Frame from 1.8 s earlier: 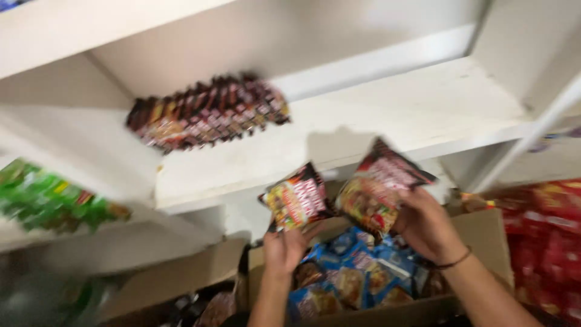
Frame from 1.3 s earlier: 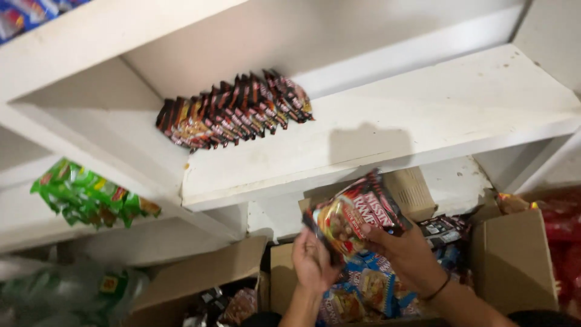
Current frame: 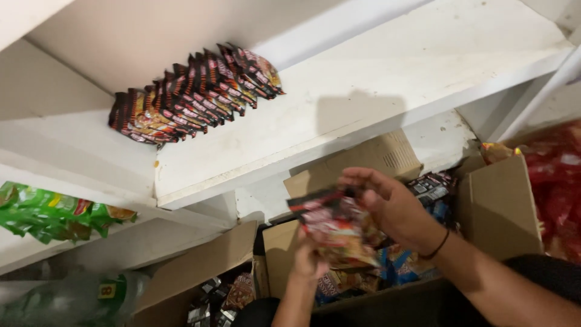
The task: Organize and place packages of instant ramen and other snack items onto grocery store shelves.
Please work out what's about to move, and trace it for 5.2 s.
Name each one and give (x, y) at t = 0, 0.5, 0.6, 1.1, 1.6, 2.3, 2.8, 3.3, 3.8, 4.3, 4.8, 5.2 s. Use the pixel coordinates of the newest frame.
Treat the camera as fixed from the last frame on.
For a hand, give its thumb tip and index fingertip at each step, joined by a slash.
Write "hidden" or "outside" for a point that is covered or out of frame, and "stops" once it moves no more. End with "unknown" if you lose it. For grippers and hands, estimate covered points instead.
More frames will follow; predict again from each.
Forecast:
black Nissin ramen packet: (350, 195) (342, 199) (341, 206) (366, 221) (365, 230) (298, 200) (317, 196) (325, 185) (333, 173) (304, 200) (313, 198) (309, 186)
black Nissin ramen packet: (334, 232) (352, 239) (351, 242) (372, 251) (374, 258) (281, 222) (303, 223) (364, 180) (371, 175) (348, 193) (339, 198) (338, 182)
left hand: (325, 235)/(326, 205) (362, 250)/(348, 208) (362, 253)/(345, 208) (366, 272)/(350, 216) (367, 281)/(360, 225) (259, 231)/(277, 199) (281, 221)/(298, 201) (330, 220)/(332, 215) (330, 220)/(331, 212) (345, 230)/(331, 201) (350, 226)/(327, 204) (342, 224)/(316, 192)
right hand: (355, 187)/(345, 172) (372, 175)/(362, 178) (361, 196)/(359, 194) (377, 168)/(375, 171) (352, 225)/(357, 210) (348, 225)/(342, 208) (356, 198)/(347, 203) (371, 184)/(362, 189) (380, 174)/(361, 170) (348, 219)/(352, 183) (335, 225)/(341, 180) (326, 224)/(349, 160)

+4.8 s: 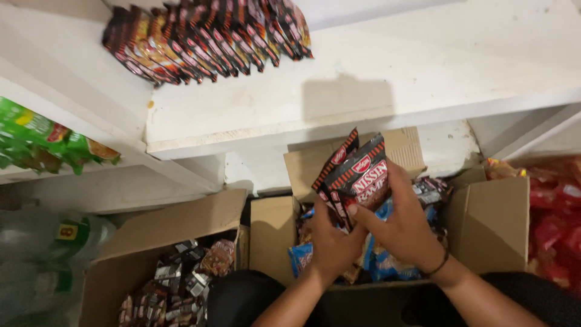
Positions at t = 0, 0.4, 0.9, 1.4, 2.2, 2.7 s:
black Nissin ramen packet: (334, 174) (338, 163) (347, 19) (328, 15) outside outside
black Nissin ramen packet: (363, 180) (372, 164) (530, 105) (526, 93) outside outside
left hand: (369, 211)/(346, 183) (363, 208)/(339, 169) (329, 40)/(324, 42) (328, 40)/(317, 55) (321, 36)/(317, 35) (320, 29)/(302, 29)
right hand: (353, 208)/(372, 161) (347, 205)/(388, 140) (506, 121)/(479, 100) (475, 118)/(479, 99) (317, 29)/outside (324, 17)/outside

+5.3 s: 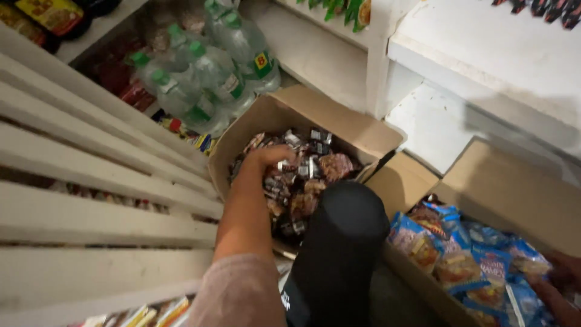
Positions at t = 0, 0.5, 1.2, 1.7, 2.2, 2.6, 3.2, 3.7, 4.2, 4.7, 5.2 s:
pair of black Nissin ramen packets: hidden (289, 191) (503, 215) (523, 254) outside outside (572, 246) outside outside outside outside
left hand: (292, 165)/(291, 166) (290, 193)/(286, 192) (473, 222)/(499, 207) (549, 210)/(536, 226) (569, 244)/(571, 219) outside (563, 189)/outside (556, 177)/(554, 206) outside/(575, 253) outside (565, 295)/outside

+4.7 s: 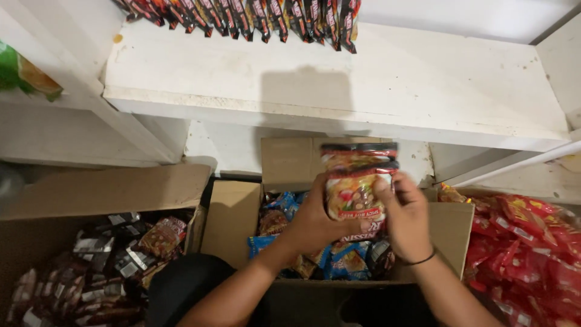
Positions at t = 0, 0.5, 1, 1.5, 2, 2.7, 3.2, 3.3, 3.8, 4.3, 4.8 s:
pair of black Nissin ramen packets: (360, 191) (359, 213) (352, 176) (363, 189) (364, 205) (344, 176) (346, 169) (339, 162) (400, 171) (406, 99) (403, 5)
left hand: (366, 222)/(345, 175) (356, 237)/(353, 185) (354, 219)/(341, 174) (366, 231)/(352, 173) (365, 243)/(356, 192) (352, 205)/(333, 167) (359, 209)/(334, 168) (358, 207)/(326, 166) (362, 218)/(364, 175) (371, 173)/(364, 113) (338, 151)/(326, 101)
right hand: (385, 185)/(376, 180) (379, 206)/(379, 189) (424, 172)/(416, 159) (400, 179)/(396, 183) (386, 186)/(390, 196) (357, 196)/(363, 189) (369, 187)/(385, 182) (358, 194)/(373, 184) (351, 210)/(374, 184) (379, 125)/(403, 114) (387, 25)/(427, 0)

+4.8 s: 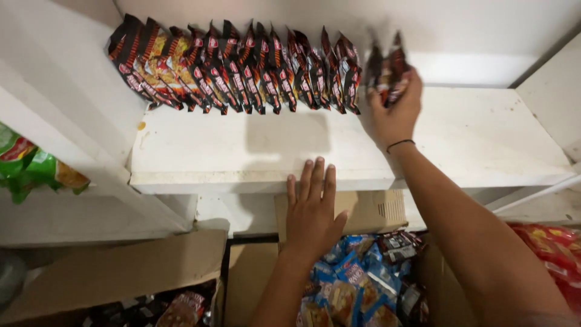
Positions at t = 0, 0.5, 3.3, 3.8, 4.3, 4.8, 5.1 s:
pair of black Nissin ramen packets: (387, 71) (369, 74) hidden hidden hidden (365, 107) (365, 107)
black Nissin ramen packet: hidden hidden hidden outside outside (333, 308) (326, 253)
black Nissin ramen packet: hidden hidden hidden hidden hidden (340, 253) (412, 239)
left hand: (348, 211)/(330, 166) (343, 205)/(327, 162) outside outside outside (318, 321)/(326, 281) (334, 263)/(334, 227)
right hand: (375, 88)/(408, 66) (355, 98)/(386, 64) (359, 260)/(355, 239) (348, 281)/(340, 251) (340, 297)/(332, 263) (379, 264)/(353, 242) (421, 245)/(412, 232)

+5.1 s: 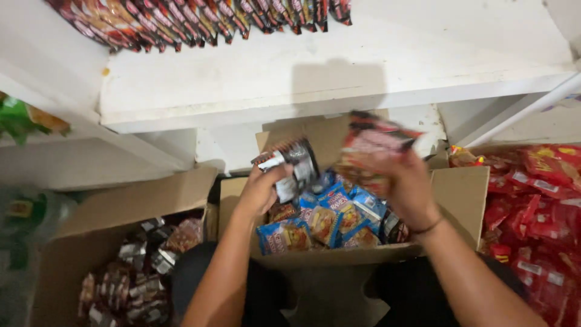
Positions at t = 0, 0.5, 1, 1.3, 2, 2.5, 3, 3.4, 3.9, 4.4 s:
black Nissin ramen packet: (289, 169) (308, 186) (380, 174) (349, 184) (348, 175) (350, 166) (335, 186) (339, 181) (336, 185) (333, 194)
black Nissin ramen packet: (377, 153) (348, 175) (301, 179) (304, 172) (324, 146) (311, 157) (337, 152) (337, 150) (343, 154) (348, 169)
left hand: (295, 177)/(298, 146) (274, 161)/(306, 158) (289, 161)/(296, 151) (297, 161)/(297, 151) (288, 159)/(274, 152) (305, 182)/(303, 162) (333, 187)/(341, 166) (344, 199)/(341, 166) (339, 198)/(333, 163) (334, 220)/(331, 175)
right hand: (384, 157)/(378, 146) (357, 165)/(339, 165) (394, 133)/(372, 134) (363, 158)/(354, 158) (353, 157)/(354, 158) (359, 156)/(354, 146) (344, 161)/(342, 154) (361, 153)/(360, 151) (364, 149)/(360, 155) (344, 172)/(348, 168)

